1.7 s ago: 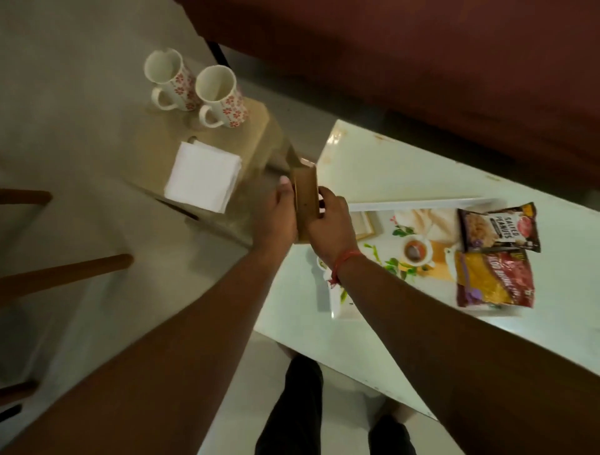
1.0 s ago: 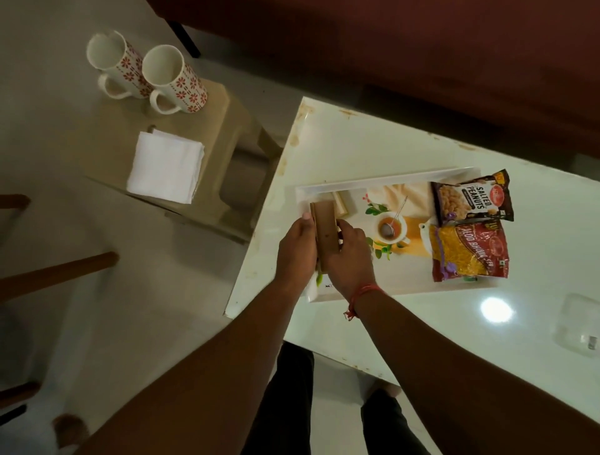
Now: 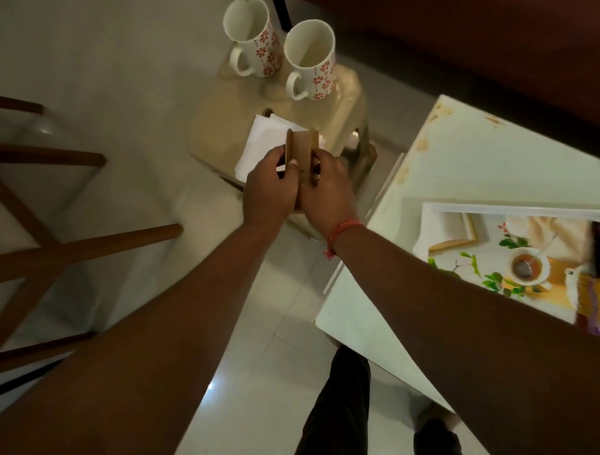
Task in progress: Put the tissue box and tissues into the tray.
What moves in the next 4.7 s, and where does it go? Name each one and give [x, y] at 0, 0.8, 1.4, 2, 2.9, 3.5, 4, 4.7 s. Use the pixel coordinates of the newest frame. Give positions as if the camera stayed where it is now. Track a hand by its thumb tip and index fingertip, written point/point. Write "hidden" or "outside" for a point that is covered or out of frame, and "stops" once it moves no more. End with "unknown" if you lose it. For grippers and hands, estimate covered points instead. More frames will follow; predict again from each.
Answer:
brown wooden tissue holder: [302, 158] [453, 251] [444, 229] [463, 264] stops
stack of white tissues: [263, 144] [263, 144] [263, 144] [290, 158] [414, 315] [447, 324] [477, 262] [467, 256]
left hand: [292, 160]/[293, 151] [474, 268]/[469, 248] [363, 208]/[356, 197] [267, 165]/[244, 153] [427, 341]/[431, 327] [477, 341]/[491, 332] [527, 286]/[506, 281] [483, 229]/[476, 213]
right hand: [299, 165]/[308, 150] [482, 285]/[489, 255] [454, 237]/[455, 216] [302, 170]/[324, 166] [450, 347]/[447, 317] [463, 377]/[453, 336] [495, 334]/[494, 294] [474, 293]/[484, 284]

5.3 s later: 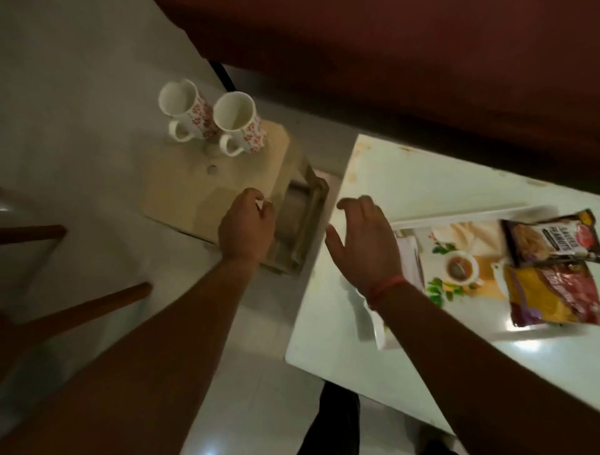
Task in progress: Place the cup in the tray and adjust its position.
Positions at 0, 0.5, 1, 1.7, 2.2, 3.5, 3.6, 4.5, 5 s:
white mug with red flowers: [187, 110] [195, 107] [214, 103] [491, 153] [512, 244] [500, 246] [500, 246] [483, 244] [476, 240]
white mug with red flowers: [240, 123] [235, 125] [239, 121] [515, 218] [483, 297] [497, 302] [497, 302] [504, 304] [504, 304]
left hand: [266, 201]/[260, 199] [203, 121]/[176, 72] [228, 116]/[206, 75] [476, 183]/[521, 131] [498, 268]/[541, 230] [492, 346]/[482, 301] [490, 342]/[477, 297] [473, 278]/[460, 245] [370, 265]/[373, 273]
right hand: [331, 226]/[340, 210] [246, 143]/[217, 95] [243, 122]/[226, 95] [519, 244]/[537, 189] [496, 331]/[508, 283] [499, 334]/[518, 281] [497, 335]/[517, 281] [491, 269]/[495, 212] outside/[591, 286]

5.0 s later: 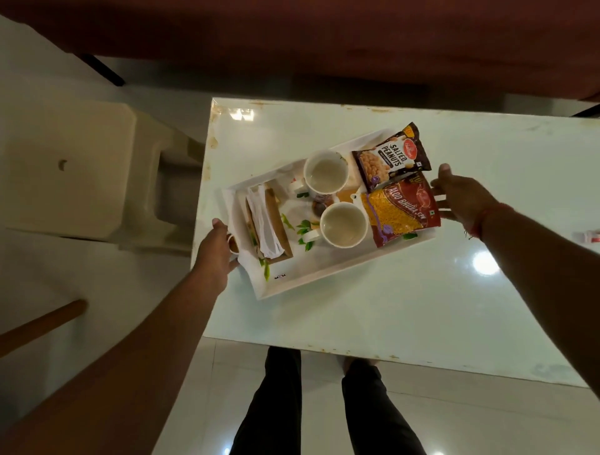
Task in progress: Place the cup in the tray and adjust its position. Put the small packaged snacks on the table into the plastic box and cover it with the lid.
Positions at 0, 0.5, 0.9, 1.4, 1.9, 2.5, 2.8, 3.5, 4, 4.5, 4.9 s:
brown wooden tissue holder: [268, 226] [297, 210] [332, 200] [337, 201] [340, 200] [349, 201] stops
stack of white tissues: [264, 222] [298, 206] [340, 197] [346, 197] stops
white mug with red flowers: [325, 174] [366, 170] [410, 173] [414, 171] [421, 173] [430, 179] stops
white mug with red flowers: [342, 225] [373, 225] [409, 228] [411, 227] [414, 228] [419, 232] stops
white printed serving tray: [326, 210] [358, 209] [394, 210] [397, 210] stops
small red wrapped candy: [591, 237] [591, 237] [591, 237] [591, 237] [591, 237] [591, 237] [586, 235] [557, 250] [547, 248] stops
small red wrapped candy: outside outside outside outside outside outside outside outside outside outside [569, 256]
left hand: [220, 220]/[234, 227] [249, 188]/[265, 203] [289, 167]/[300, 187] [299, 167]/[307, 188] [295, 164]/[295, 183] [565, 268]/[575, 250] [594, 253]/[595, 237] [550, 245]/[554, 236] [546, 251]/[546, 241] [553, 240]/[553, 232] [552, 244]/[550, 230]
right hand: [441, 165]/[425, 191] [486, 176]/[450, 206] [532, 197]/[486, 226] [540, 203]/[492, 224] [543, 209]/[508, 236] outside outside [595, 259]/[599, 248] outside outside outside

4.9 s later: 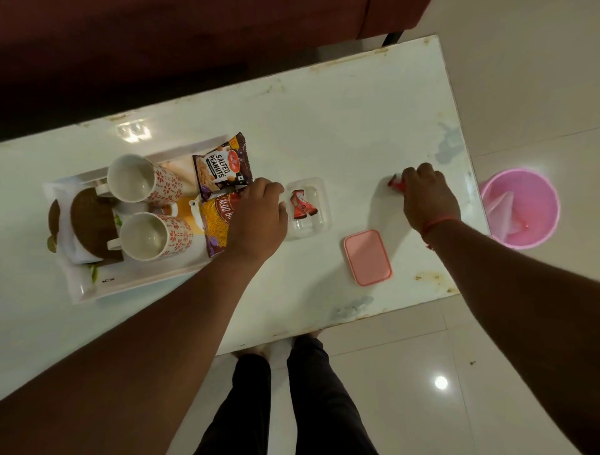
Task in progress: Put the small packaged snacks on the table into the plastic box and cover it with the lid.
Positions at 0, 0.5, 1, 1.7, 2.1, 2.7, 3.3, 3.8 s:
small red wrapped candy: [398, 183] [356, 193] [301, 221] [301, 221] [301, 221] hidden hidden hidden
pink plastic lid: [367, 257] [367, 257] [367, 257] [353, 201] [316, 195] [305, 209] [306, 205] [301, 199]
left hand: [281, 203]/[279, 189] [282, 204]/[279, 192] [293, 214]/[282, 185] [299, 228]/[286, 191] [286, 224]/[275, 188] [290, 204]/[284, 198] [293, 205]/[285, 199] [288, 196]/[277, 192]
right hand: [416, 192]/[411, 183] [363, 198]/[361, 188] [329, 207]/[343, 193] [364, 198]/[356, 182] [342, 192]/[341, 178] [331, 199]/[332, 207] [328, 197]/[330, 195] [324, 189]/[325, 188]

